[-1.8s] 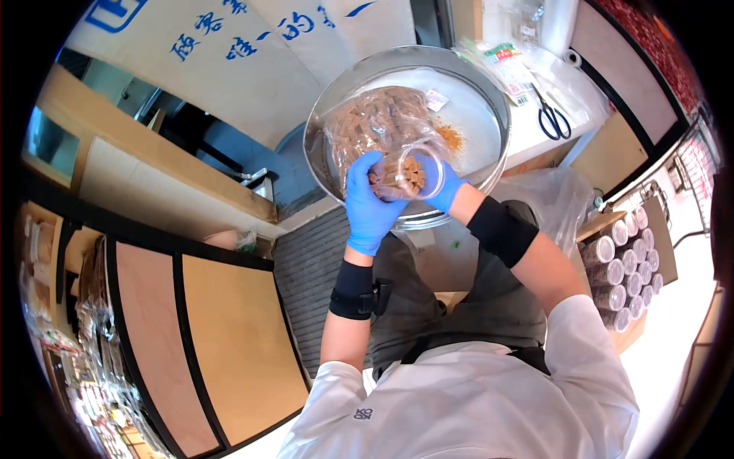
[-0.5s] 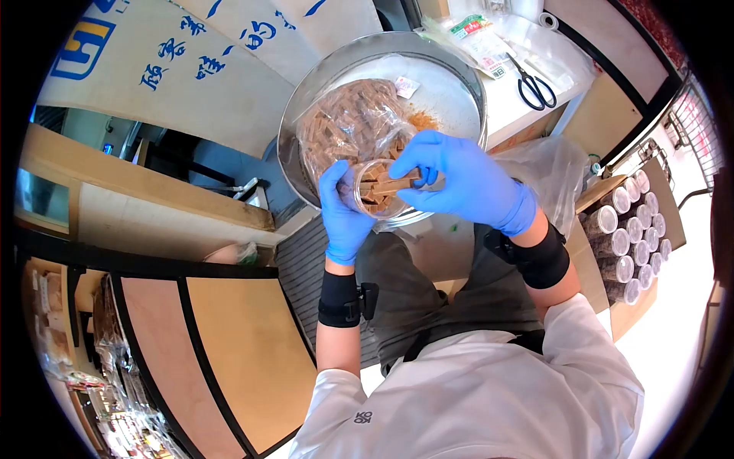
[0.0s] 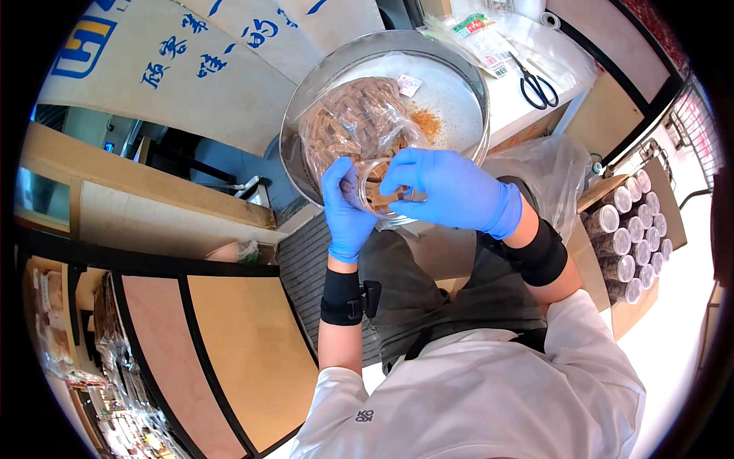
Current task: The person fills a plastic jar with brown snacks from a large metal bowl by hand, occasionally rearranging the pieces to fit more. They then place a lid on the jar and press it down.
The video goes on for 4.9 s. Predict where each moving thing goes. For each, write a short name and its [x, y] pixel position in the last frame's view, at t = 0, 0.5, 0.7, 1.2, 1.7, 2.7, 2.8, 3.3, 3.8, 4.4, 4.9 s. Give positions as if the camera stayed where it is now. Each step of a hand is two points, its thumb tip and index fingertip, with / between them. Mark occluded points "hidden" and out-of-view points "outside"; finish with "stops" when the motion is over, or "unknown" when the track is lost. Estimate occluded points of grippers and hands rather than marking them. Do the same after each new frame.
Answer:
clear plastic jar: [376, 186] [371, 183] [373, 180] [376, 179] [381, 178] [384, 170] [384, 170] [383, 169] [384, 169] [383, 169] [378, 175]
bunch of brown snack sticks: hidden hidden hidden hidden hidden hidden hidden hidden hidden [415, 125] [379, 167]
right hand: [398, 202]/[389, 185] [385, 197]/[373, 189] [384, 193]/[372, 182] [381, 183]/[373, 169] [385, 187]/[373, 175] [421, 161]/[423, 150] [422, 164]/[424, 151] [403, 158]/[398, 146] [391, 168]/[387, 153] [418, 128]/[411, 116] [375, 172]/[376, 156]

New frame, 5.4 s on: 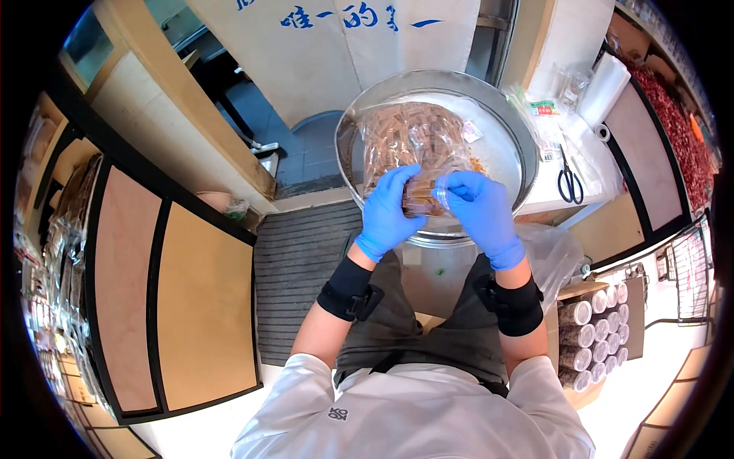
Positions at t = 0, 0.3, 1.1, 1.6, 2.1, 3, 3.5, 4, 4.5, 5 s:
right hand: [442, 190]/[442, 182] [454, 186]/[451, 175] [450, 194]/[449, 156] [440, 202]/[446, 157] [430, 215]/[443, 150] [419, 238]/[446, 157] [416, 231]/[451, 151] [435, 225]/[450, 148] [441, 211]/[465, 151] [434, 226]/[459, 160]

